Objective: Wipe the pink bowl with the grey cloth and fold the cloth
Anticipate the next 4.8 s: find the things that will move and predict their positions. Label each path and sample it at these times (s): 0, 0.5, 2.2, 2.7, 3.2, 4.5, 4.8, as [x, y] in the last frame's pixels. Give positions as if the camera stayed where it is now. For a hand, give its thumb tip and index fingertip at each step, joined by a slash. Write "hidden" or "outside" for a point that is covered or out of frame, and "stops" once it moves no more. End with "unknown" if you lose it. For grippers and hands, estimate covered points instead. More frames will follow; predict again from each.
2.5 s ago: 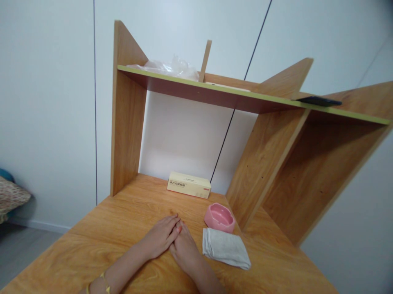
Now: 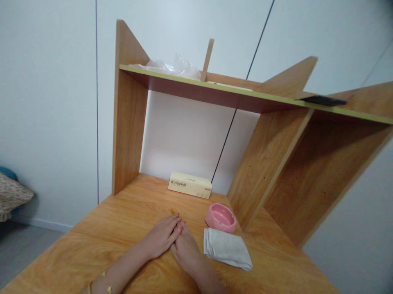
pink bowl: [221, 218] [221, 218] [220, 219] [188, 211] [156, 203] stops
grey cloth: [227, 248] [227, 248] [227, 248] [227, 248] [227, 248] [150, 226] [144, 229]
left hand: [183, 231]/[182, 221] [182, 231]/[183, 222] [192, 253]/[185, 261] [194, 278]/[187, 282] [190, 279]/[188, 281] unknown
right hand: [169, 239]/[169, 219] [169, 239]/[168, 219] [234, 221]/[230, 225] unknown

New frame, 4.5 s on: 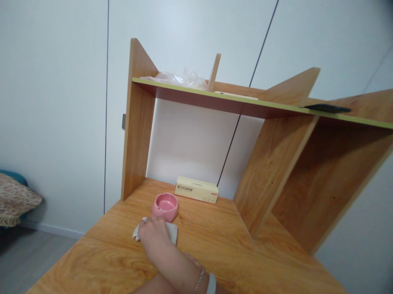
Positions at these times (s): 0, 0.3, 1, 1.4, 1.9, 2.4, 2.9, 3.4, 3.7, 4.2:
right hand: [142, 237]/[142, 231] [183, 217]/[181, 218] [194, 237]/[194, 224] [194, 238]/[194, 225] unknown

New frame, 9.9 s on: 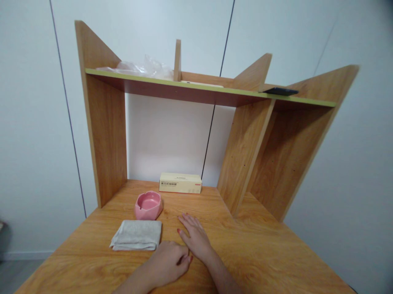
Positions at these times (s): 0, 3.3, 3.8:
grey cloth: [138, 235] [175, 222] [205, 228]
left hand: [188, 258]/[183, 269] [145, 200]/[138, 199] [143, 204]/[140, 206]
right hand: [179, 231]/[178, 219] [189, 186]/[188, 184] [202, 186]/[206, 187]

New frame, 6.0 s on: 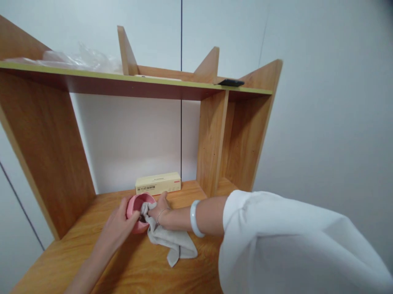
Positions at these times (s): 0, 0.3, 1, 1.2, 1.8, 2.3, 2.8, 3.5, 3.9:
pink bowl: [140, 213] [142, 218] [145, 220] [145, 221] [145, 216] [153, 225] [157, 213] [152, 222] [155, 228]
grey cloth: hidden hidden [151, 215] [154, 216] [166, 218] [167, 215] [175, 220] [172, 217] [174, 216]
left hand: [135, 208]/[135, 200] [140, 208]/[139, 204] [140, 208]/[141, 201] [140, 210]/[142, 202] [140, 212]/[141, 199] [148, 219]/[150, 202] [159, 228]/[142, 204] [149, 230]/[141, 206] [152, 238]/[148, 208]

